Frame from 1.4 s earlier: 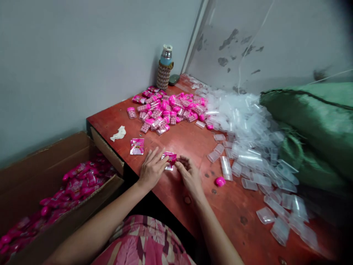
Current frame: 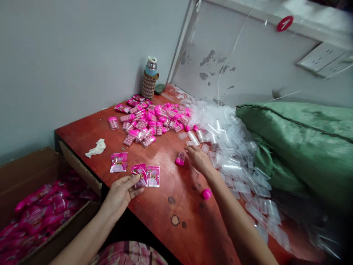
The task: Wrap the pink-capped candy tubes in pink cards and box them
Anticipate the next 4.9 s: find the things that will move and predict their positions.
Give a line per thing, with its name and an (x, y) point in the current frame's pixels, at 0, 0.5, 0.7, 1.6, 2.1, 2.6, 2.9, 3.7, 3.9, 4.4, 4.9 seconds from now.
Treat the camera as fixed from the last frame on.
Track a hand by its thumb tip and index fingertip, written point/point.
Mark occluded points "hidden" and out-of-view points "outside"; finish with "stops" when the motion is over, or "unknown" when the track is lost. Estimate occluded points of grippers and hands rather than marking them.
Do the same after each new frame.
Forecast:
pink printed card: (140, 174) (135, 172) (139, 172) (150, 174) (152, 176) (152, 178) (148, 180) (66, 184) hidden hidden hidden
pink-capped candy tube: (180, 159) (177, 169) (156, 188) (156, 189) (155, 193) (155, 192) (150, 192) (54, 190) hidden hidden hidden
left hand: (139, 177)/(138, 179) (135, 176)/(134, 176) (139, 174)/(140, 175) (151, 180)/(152, 185) (157, 188)/(158, 195) (158, 192)/(158, 198) (150, 191)/(153, 199) (61, 199)/(100, 183) (133, 185)/(135, 173) (151, 182)/(156, 175) (148, 181)/(150, 185)
right hand: (187, 154)/(183, 150) (173, 175)/(175, 174) (156, 196)/(156, 194) (152, 198)/(153, 196) (154, 198)/(153, 198) (156, 197)/(156, 201) (150, 198)/(152, 199) (153, 194)/(155, 193) (161, 190)/(160, 193) (163, 180)/(166, 175) (156, 167)/(157, 165)

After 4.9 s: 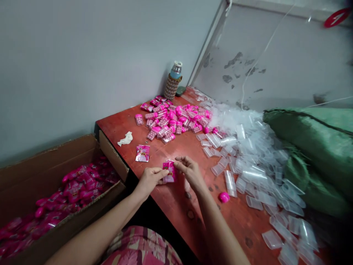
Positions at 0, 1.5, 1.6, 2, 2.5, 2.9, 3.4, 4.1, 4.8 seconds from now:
pink printed card: (169, 172) (167, 164) (167, 163) (169, 161) (174, 164) (169, 162) (107, 156) hidden hidden
pink-capped candy tube: hidden (176, 175) (175, 174) (174, 174) (176, 177) (172, 177) (107, 160) hidden hidden
pink printed card: hidden hidden hidden hidden hidden (179, 171) (179, 171) (175, 171) (170, 166)
left hand: (170, 171)/(171, 175) (167, 162)/(167, 167) (168, 163)/(168, 169) (172, 166)/(171, 171) (178, 173)/(177, 181) (172, 170)/(174, 173) (103, 163)/(129, 159) (172, 171)/(177, 168) (170, 166)/(173, 170)
right hand: (177, 160)/(177, 159) (177, 180)/(181, 171) (176, 180)/(180, 171) (175, 180)/(183, 167) (177, 179)/(185, 165) (178, 183)/(182, 172) (181, 177)/(180, 172) (185, 173)/(183, 172) (176, 164)/(180, 158)

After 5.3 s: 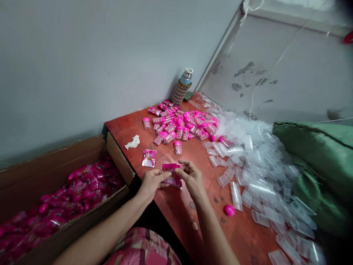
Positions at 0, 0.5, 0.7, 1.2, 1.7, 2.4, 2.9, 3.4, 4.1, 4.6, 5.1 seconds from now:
pink printed card: (171, 173) (160, 174) (149, 170) (151, 163) (161, 166) (172, 167) (168, 172) hidden hidden hidden hidden
pink-capped candy tube: (178, 147) (178, 147) (175, 146) (164, 177) (165, 177) (169, 178) (166, 180) hidden hidden hidden hidden
pink printed card: hidden (179, 178) (179, 178) (179, 178) (179, 178) (179, 178) (179, 178) (179, 178) (183, 176) (163, 173) (150, 159)
pink-capped candy tube: hidden hidden hidden hidden hidden (173, 139) (173, 139) (173, 139) (173, 139) (170, 137) (175, 152)
left hand: (171, 173)/(168, 177) (160, 171)/(160, 174) (152, 167)/(151, 169) (152, 161)/(152, 163) (161, 162)/(161, 166) (174, 177)/(173, 180) (171, 179)/(169, 185) (145, 167)/(148, 164) (181, 182)/(182, 169) (166, 174)/(161, 179) (151, 161)/(150, 161)
right hand: (177, 167)/(179, 161) (183, 151)/(185, 153) (174, 149)/(178, 152) (164, 188)/(165, 188) (165, 185)/(167, 186) (170, 184)/(171, 184) (169, 183)/(171, 180) (187, 182)/(185, 186) (188, 176)/(190, 170) (172, 139)/(173, 143) (173, 153)/(174, 148)

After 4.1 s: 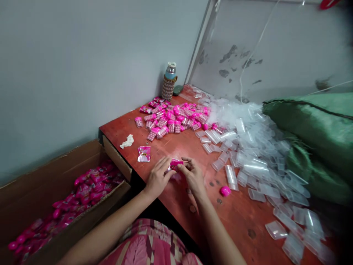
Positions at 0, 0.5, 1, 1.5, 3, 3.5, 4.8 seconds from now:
pink printed card: (176, 166) (157, 165) (144, 155) (157, 157) (161, 157) (163, 157) (165, 161)
pink-capped candy tube: (162, 132) (159, 131) (164, 144) (164, 171) (166, 171) (165, 172) (166, 180)
left hand: (174, 171)/(174, 159) (158, 165)/(155, 170) (144, 155)/(144, 156) (157, 156)/(158, 158) (167, 164)/(166, 168) (169, 167)/(169, 171) (163, 166)/(167, 172)
right hand: (180, 164)/(182, 159) (162, 133)/(165, 137) (163, 146)/(165, 141) (165, 175)/(165, 169) (166, 177)/(173, 167) (169, 176)/(176, 167) (171, 178)/(174, 174)

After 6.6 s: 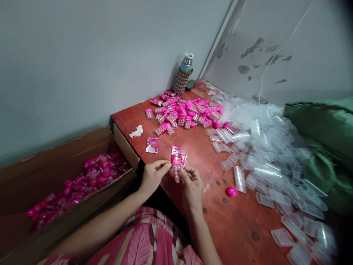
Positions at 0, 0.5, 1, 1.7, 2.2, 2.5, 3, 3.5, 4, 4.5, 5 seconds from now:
pink printed card: (176, 155) (174, 156) (177, 156) (176, 157) (173, 156) (172, 157) (177, 158) (176, 159) (176, 160) (178, 161) (186, 163)
pink-capped candy tube: (176, 172) (175, 172) (176, 172) (176, 174) (174, 173) (173, 173) (177, 175) (175, 175) (176, 176) (177, 177) (183, 179)
left hand: (171, 165)/(172, 163) (169, 165)/(172, 167) (169, 166)/(173, 164) (170, 165)/(170, 168) (172, 162)/(174, 167) (173, 163)/(175, 168) (171, 167)/(173, 166) (169, 166)/(170, 170) (170, 168)/(171, 170) (171, 170)/(172, 172) (178, 174)/(179, 173)
right hand: (182, 170)/(184, 169) (178, 171)/(182, 169) (180, 171)/(184, 170) (180, 172)/(184, 170) (177, 172)/(181, 170) (177, 173)/(181, 171) (181, 172)/(184, 171) (179, 174)/(183, 172) (180, 175)/(183, 172) (181, 176)/(185, 174) (188, 180)/(190, 177)

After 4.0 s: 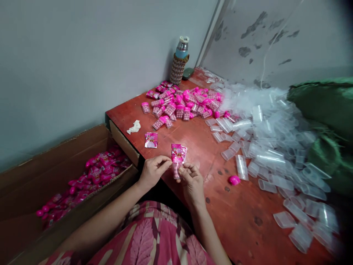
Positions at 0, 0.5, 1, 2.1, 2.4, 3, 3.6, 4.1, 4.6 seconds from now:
pink printed card: (176, 153) (179, 154) (186, 156) (188, 157) (184, 158) (177, 153) (174, 156) (170, 159) (114, 145)
pink-capped candy tube: (176, 169) (178, 170) (185, 172) (187, 172) (185, 174) (179, 168) (175, 170) (172, 170) (111, 149)
left hand: (170, 162)/(171, 163) (171, 164)/(173, 166) (178, 167)/(180, 166) (181, 170)/(181, 170) (180, 175)/(180, 176) (179, 160)/(179, 164) (177, 162)/(180, 166) (173, 165)/(176, 167) (138, 151)/(147, 143)
right hand: (180, 168)/(184, 165) (182, 169)/(186, 166) (189, 172)/(191, 170) (191, 172)/(194, 171) (190, 172)/(194, 171) (182, 173)/(184, 170) (180, 172)/(181, 171) (176, 173)/(179, 170) (179, 168)/(180, 167)

